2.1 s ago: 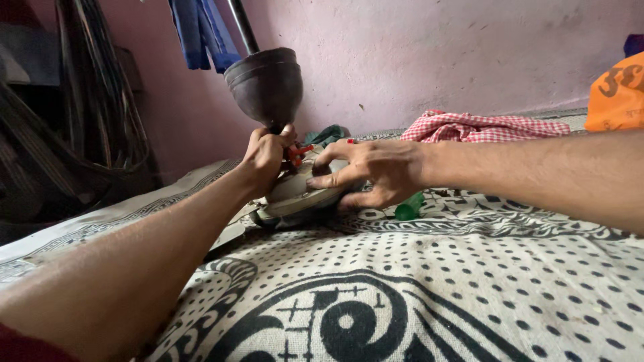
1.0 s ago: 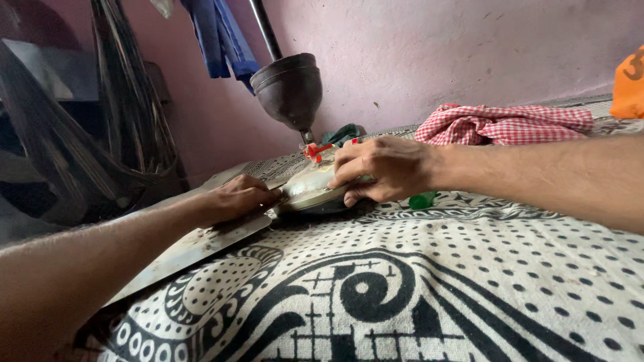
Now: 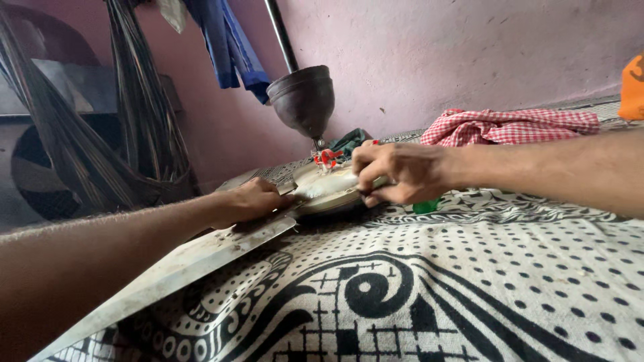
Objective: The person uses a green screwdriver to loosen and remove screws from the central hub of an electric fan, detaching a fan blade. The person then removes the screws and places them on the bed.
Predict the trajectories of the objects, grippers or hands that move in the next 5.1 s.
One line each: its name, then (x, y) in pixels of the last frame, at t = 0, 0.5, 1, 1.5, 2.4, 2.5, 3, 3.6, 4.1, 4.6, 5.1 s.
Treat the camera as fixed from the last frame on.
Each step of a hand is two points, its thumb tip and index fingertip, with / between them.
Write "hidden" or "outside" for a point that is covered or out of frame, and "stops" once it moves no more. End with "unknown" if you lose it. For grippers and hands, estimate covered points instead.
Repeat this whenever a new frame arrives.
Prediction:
ceiling fan motor with downrod and blade: (330, 192) (337, 186) (334, 187) (334, 188) (338, 190) (337, 191) (339, 189) (346, 182) (347, 182) (343, 181) (342, 176)
left hand: (297, 195)/(274, 217) (294, 193)/(279, 216) (292, 195)/(279, 213) (294, 195)/(277, 218) (295, 199)/(276, 223) (295, 199)/(276, 224) (299, 197)/(280, 222) (303, 189)/(281, 209) (312, 187)/(300, 204) (309, 189)/(293, 208) (304, 187)/(289, 210)
right hand: (370, 208)/(378, 199) (413, 158)/(422, 157) (419, 162)/(421, 166) (394, 169)/(396, 161) (374, 166)/(374, 192) (373, 166)/(372, 190) (372, 166)/(369, 189) (379, 154)/(372, 187) (378, 145)/(370, 184) (378, 162)/(382, 181) (371, 164)/(381, 179)

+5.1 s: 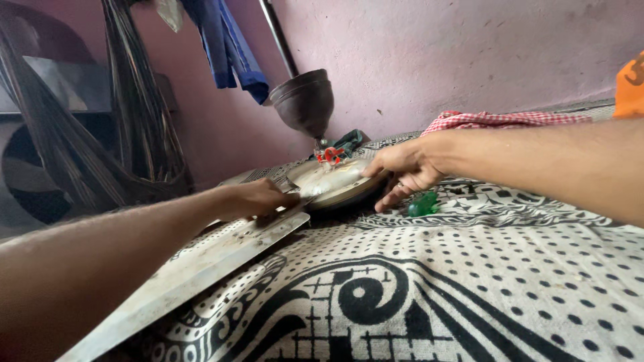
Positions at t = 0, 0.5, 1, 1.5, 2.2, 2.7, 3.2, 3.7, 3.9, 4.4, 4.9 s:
ceiling fan motor with downrod and blade: (336, 184) (328, 187) (327, 191) (325, 191) (330, 191) (339, 180) (342, 185) (347, 183) (353, 180) (365, 164) (373, 160)
left hand: (299, 196)/(284, 219) (270, 216)/(255, 243) (273, 213)/(258, 232) (277, 214)/(265, 230) (275, 214)/(262, 226) (272, 199)/(263, 207) (254, 233)/(237, 232) (244, 162)/(230, 168) (262, 116)/(254, 114) (303, 65)/(303, 61) (367, 35)/outside
right hand: (365, 172)/(376, 186) (343, 198)/(355, 215) (344, 190)/(348, 205) (344, 195)/(349, 198) (280, 236)/(287, 226) (283, 234)/(278, 226) (284, 218)/(280, 215) (287, 173)/(287, 174) (301, 143)/(306, 148) (327, 100)/(336, 114) (366, 82)/(387, 102)

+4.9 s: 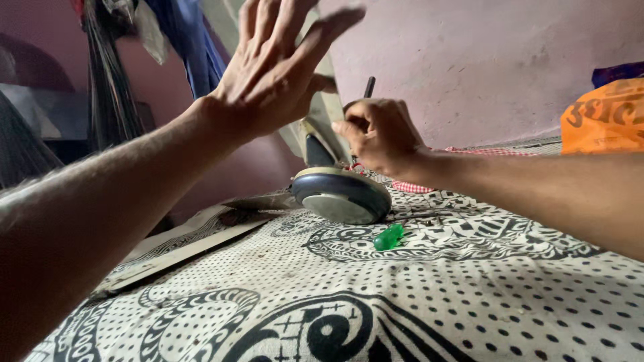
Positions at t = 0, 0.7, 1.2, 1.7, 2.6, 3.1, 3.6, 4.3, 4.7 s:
ceiling fan motor with downrod and blade: (341, 195) (348, 201) (353, 197) (373, 196) (377, 208) (385, 210) (372, 211) (341, 217) (344, 216)
left hand: (333, 83)/(346, 17) (309, 122)/(296, 119) (316, 116)/(312, 109) (397, 109)/(389, 102) (373, 163)/(362, 174) (388, 166)/(369, 168) (369, 163)/(360, 170) (336, 172)/(331, 178) (339, 171)/(325, 170)
right hand: (334, 123)/(354, 141) (360, 122)/(371, 134) (384, 112)/(391, 120) (460, 113)/(457, 117) (512, 146)/(501, 155) (527, 154)/(514, 161) (514, 160)/(502, 165) (462, 196)/(456, 205) (405, 228)/(388, 215)

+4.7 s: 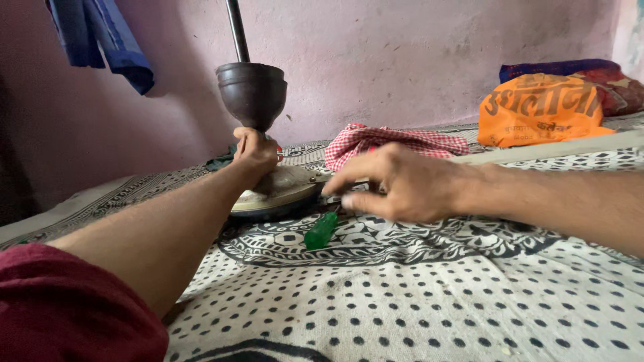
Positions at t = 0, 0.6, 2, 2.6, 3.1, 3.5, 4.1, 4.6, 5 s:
ceiling fan motor with downrod and blade: (274, 192) (276, 191) (247, 201) (257, 200) (255, 202) (255, 198) (261, 202) (261, 205) (258, 201)
green screwdriver: (322, 229) (322, 229) (322, 229) (322, 229) (281, 240) (280, 230) (302, 126) (316, 122) (312, 127)
left hand: (272, 142)/(255, 141) (277, 143)/(255, 137) (256, 148)/(232, 129) (256, 164)/(233, 143) (260, 173)/(236, 144) (261, 171)/(239, 143) (259, 162)/(255, 141) (290, 180)/(286, 181) (257, 135)/(219, 127)
right hand: (343, 203)/(325, 190) (423, 200)/(410, 152) (401, 221)/(389, 168) (345, 236)/(296, 240) (290, 258)/(257, 251) (289, 240)/(269, 225) (292, 77)/(290, 75) (308, 82)/(319, 74) (302, 90)/(314, 78)

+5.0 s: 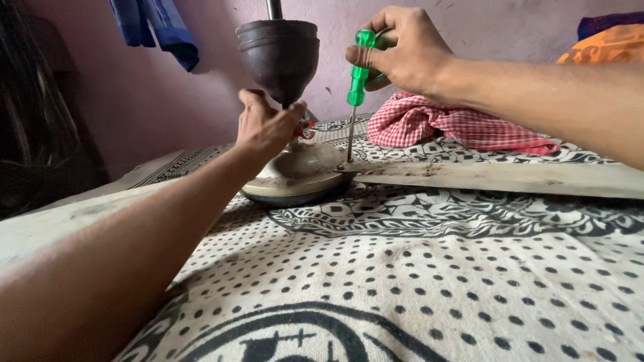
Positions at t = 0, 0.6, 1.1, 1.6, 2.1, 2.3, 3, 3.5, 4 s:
green screwdriver: (356, 97) (353, 95) (343, 90) (343, 89) (360, 89) (359, 93) (341, 96) (351, 94) (358, 97)
left hand: (299, 107)/(261, 98) (302, 114)/(289, 112) (295, 106)/(280, 113) (294, 108)/(281, 110) (289, 115)/(269, 108) (295, 113)/(288, 108) (334, 160)/(345, 130) (340, 166)/(345, 149) (327, 165)/(347, 148)
right hand: (348, 53)/(362, 40) (339, 55)/(355, 38) (323, 47)/(335, 34) (325, 47)/(330, 27) (344, 48)/(362, 25) (348, 57)/(355, 33) (334, 57)/(319, 39) (335, 60)/(343, 37) (344, 61)/(347, 33)

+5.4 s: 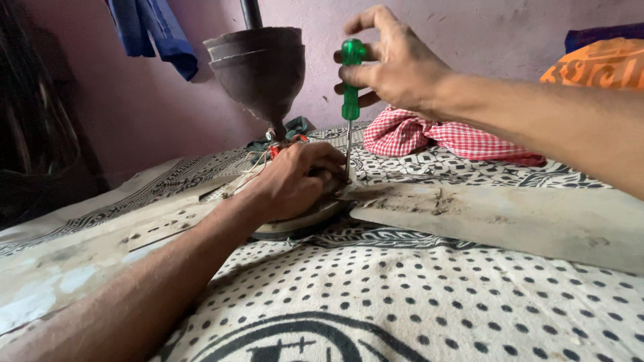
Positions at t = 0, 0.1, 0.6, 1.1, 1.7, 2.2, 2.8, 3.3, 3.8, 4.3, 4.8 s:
right hand: (343, 77)/(343, 41) (341, 80)/(344, 46) (337, 81)/(337, 39) (340, 73)/(335, 36) (332, 72)/(330, 41) (325, 72)/(325, 42) (331, 71)/(335, 38) (332, 80)/(334, 41) (328, 84)/(330, 41) (326, 82)/(325, 42) (338, 74)/(332, 38)

